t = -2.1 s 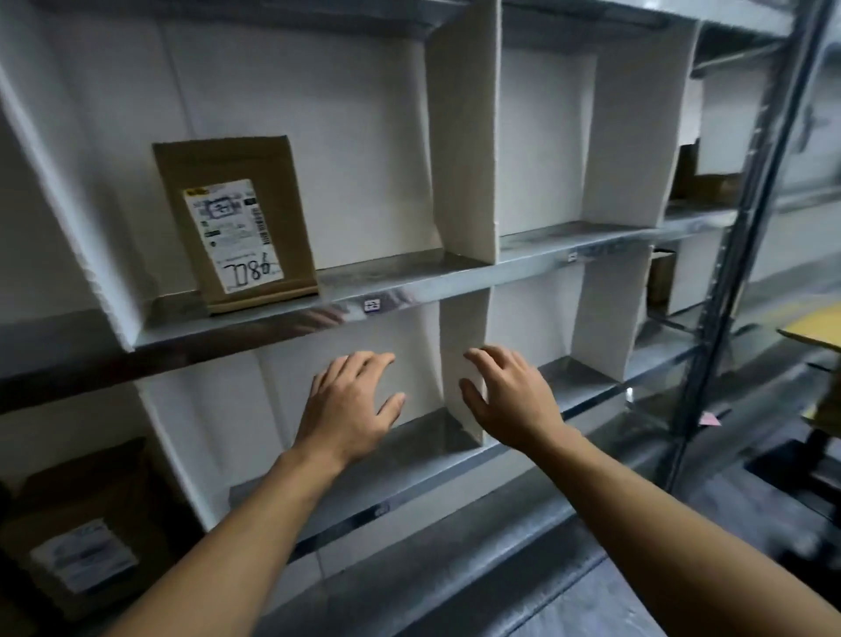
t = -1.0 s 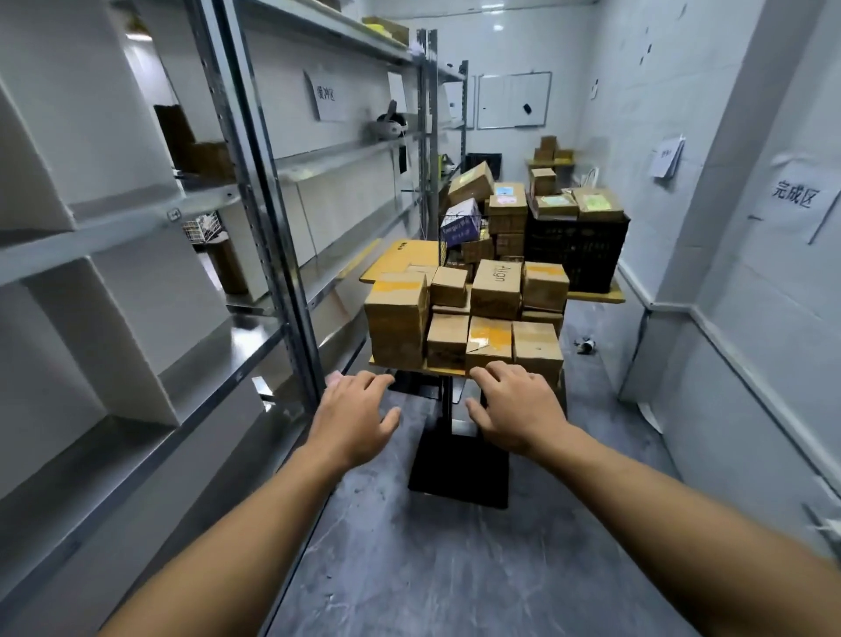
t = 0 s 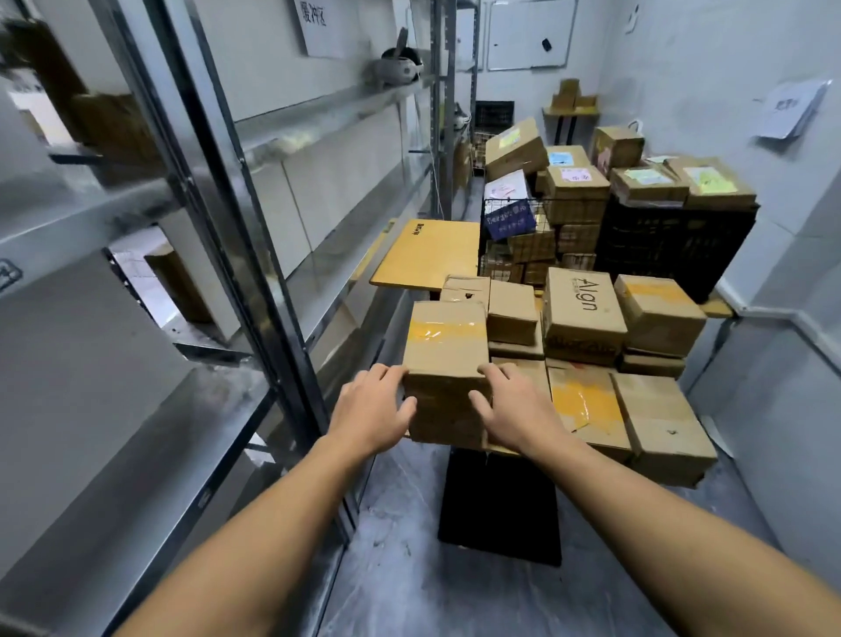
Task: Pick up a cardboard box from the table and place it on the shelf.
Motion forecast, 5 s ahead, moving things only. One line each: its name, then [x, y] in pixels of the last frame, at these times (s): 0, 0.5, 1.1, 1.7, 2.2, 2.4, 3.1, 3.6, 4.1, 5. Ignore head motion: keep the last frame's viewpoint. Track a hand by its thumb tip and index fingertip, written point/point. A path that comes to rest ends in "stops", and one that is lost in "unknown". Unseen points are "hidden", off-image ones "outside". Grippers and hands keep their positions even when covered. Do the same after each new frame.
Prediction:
large cardboard box with yellow tape band: [445, 368] [447, 355] [446, 352] [423, 355] [429, 338] [422, 340] [393, 350] [390, 357] [477, 391] outside
left hand: [414, 392]/[406, 361] [420, 365]/[412, 344] [395, 370]/[397, 348] [394, 396]/[374, 361] [374, 380]/[370, 354] [380, 384]/[359, 352] [370, 402]/[344, 359] [366, 424]/[338, 370] [443, 480]/[411, 415] unknown
right hand: [471, 388]/[479, 365] [467, 352]/[474, 336] [475, 365]/[481, 345] [459, 396]/[461, 373] [449, 375]/[457, 360] [463, 377]/[459, 363] [431, 398]/[447, 355] [419, 417]/[449, 359] [504, 456]/[546, 397] outside

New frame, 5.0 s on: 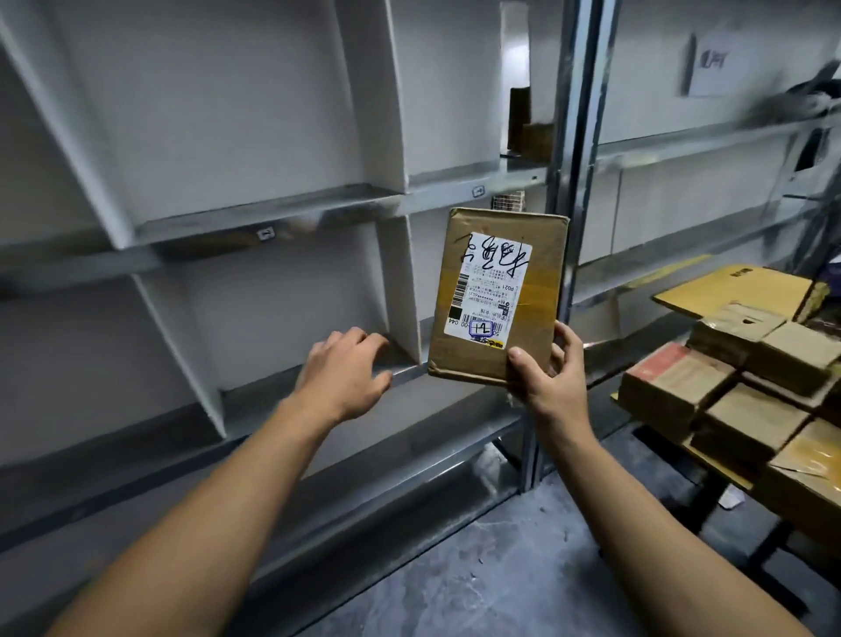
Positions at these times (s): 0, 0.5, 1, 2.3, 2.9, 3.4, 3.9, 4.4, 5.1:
large cardboard box with yellow tape band: [499, 297] [41, 355] outside outside outside outside outside hidden hidden
left hand: [392, 363]/[385, 338] [30, 455]/[34, 409] outside outside outside outside [50, 479]/[64, 437] [337, 495]/[350, 449] outside
right hand: [508, 346]/[546, 321] [167, 397]/[237, 345] outside outside/[22, 158] [1, 205]/[44, 168] outside [140, 481]/[168, 443] [402, 528]/[429, 495] outside

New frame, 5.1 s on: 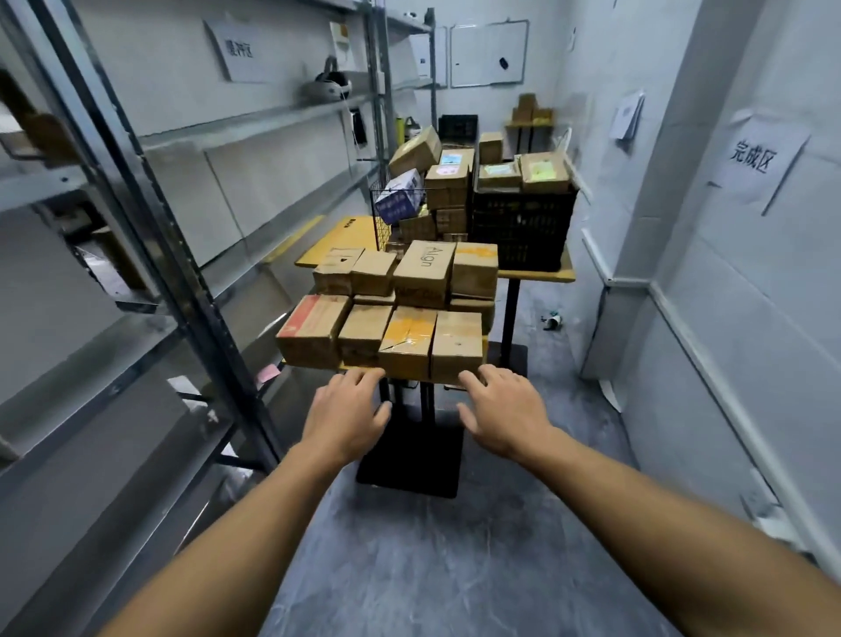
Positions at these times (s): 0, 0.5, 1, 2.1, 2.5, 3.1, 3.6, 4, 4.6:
plain cardboard box with clear tape: [457, 345] [457, 345] [457, 345] [488, 301] [498, 294] [486, 293] [446, 292] [357, 295] [144, 306]
left hand: [389, 398]/[383, 366] [430, 339]/[427, 317] [442, 344]/[440, 335] [482, 298]/[457, 293] [492, 297]/[476, 273] [484, 307]/[460, 292] [446, 316]/[427, 293] [360, 328]/[336, 305] [143, 360]/[97, 329]
right hand: [457, 403]/[463, 380] [461, 343]/[466, 328] [461, 343]/[468, 339] [517, 305]/[515, 295] [508, 300]/[506, 299] [515, 296]/[519, 289] [471, 305]/[473, 285] [381, 314]/[382, 283] [180, 338]/[190, 290]

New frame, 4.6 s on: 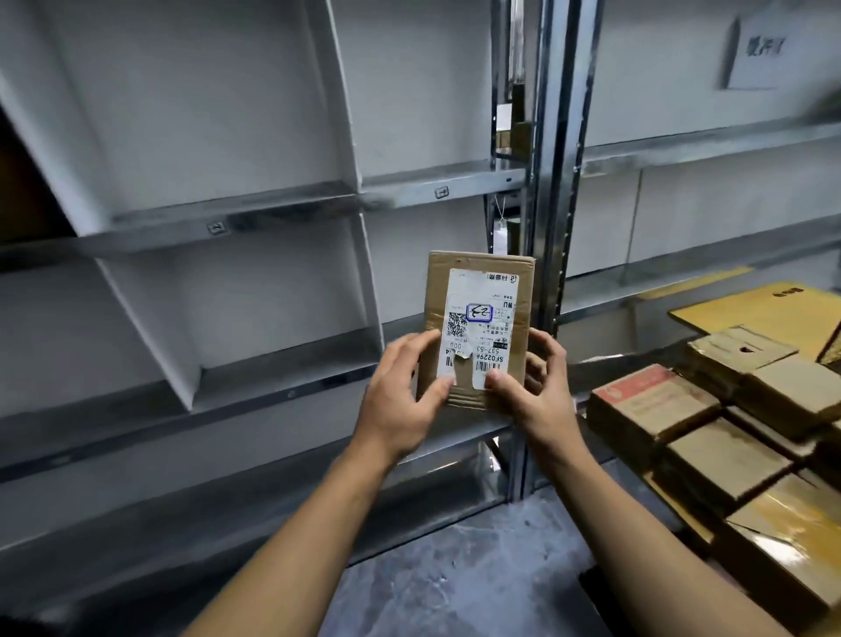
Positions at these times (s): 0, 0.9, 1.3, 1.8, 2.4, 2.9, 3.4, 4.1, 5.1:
plain cardboard box with clear tape: [477, 330] [286, 348] [246, 324] [227, 327] [231, 338] [227, 344] stops
left hand: [448, 377]/[436, 331] [231, 424]/[220, 395] [202, 390]/[194, 366] [198, 378]/[195, 361] [189, 392]/[188, 375] [195, 399]/[199, 381] [284, 401]/[292, 384] [566, 447]/[579, 429] [751, 533]/[762, 523]
right hand: [486, 376]/[525, 329] [301, 375]/[324, 334] [258, 342]/[278, 312] [236, 344]/[256, 322] [241, 362]/[256, 336] [253, 364]/[270, 350] [328, 395]/[344, 384] [637, 499]/[662, 490] [801, 567]/[826, 573]

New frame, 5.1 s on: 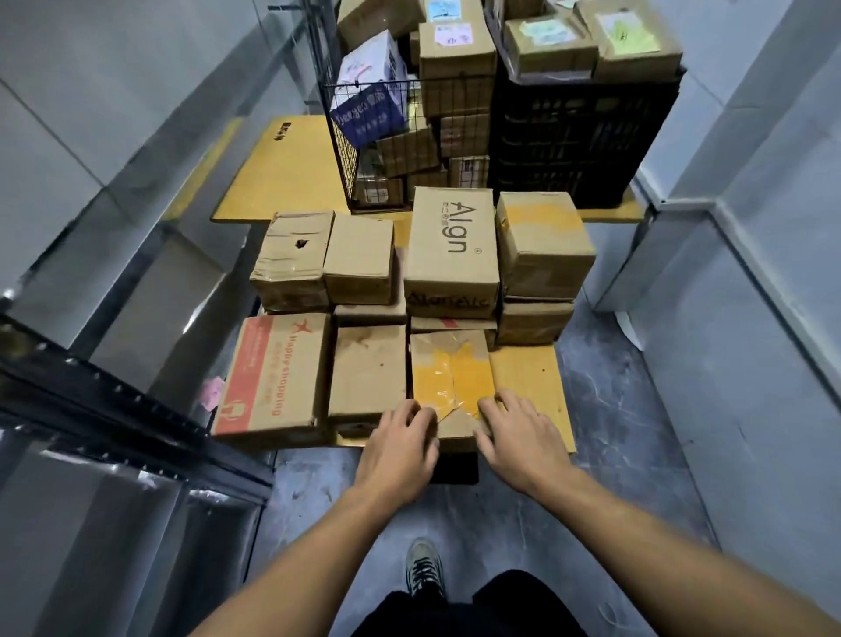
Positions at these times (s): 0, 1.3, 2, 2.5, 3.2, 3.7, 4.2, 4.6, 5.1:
small cardboard box with orange tape: [452, 382] [505, 352] [514, 343] [443, 387] outside hidden hidden hidden outside
left hand: [438, 436]/[435, 413] [499, 404]/[468, 368] [499, 406]/[474, 358] [463, 465]/[403, 417] outside unknown
right hand: [475, 426]/[482, 406] [555, 377]/[563, 339] [541, 371]/[543, 329] [507, 409]/[473, 373] outside unknown

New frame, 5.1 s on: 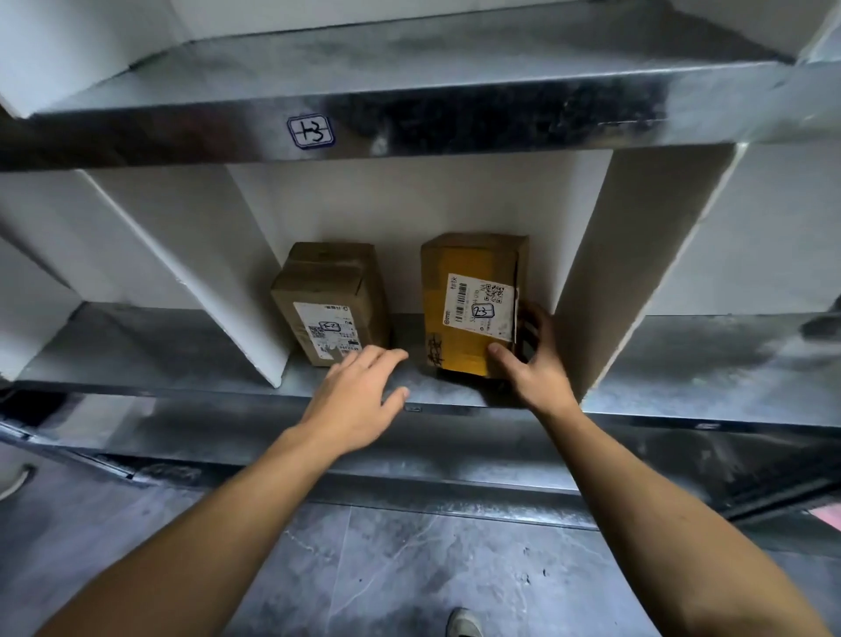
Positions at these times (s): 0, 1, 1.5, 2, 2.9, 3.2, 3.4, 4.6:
left hand: [407, 380]/[404, 342] [387, 401]/[388, 360] [396, 495]/[410, 443] outside/[585, 598] outside outside outside unknown
right hand: [490, 346]/[519, 305] [498, 368]/[526, 344] [498, 546]/[525, 507] outside outside outside outside unknown

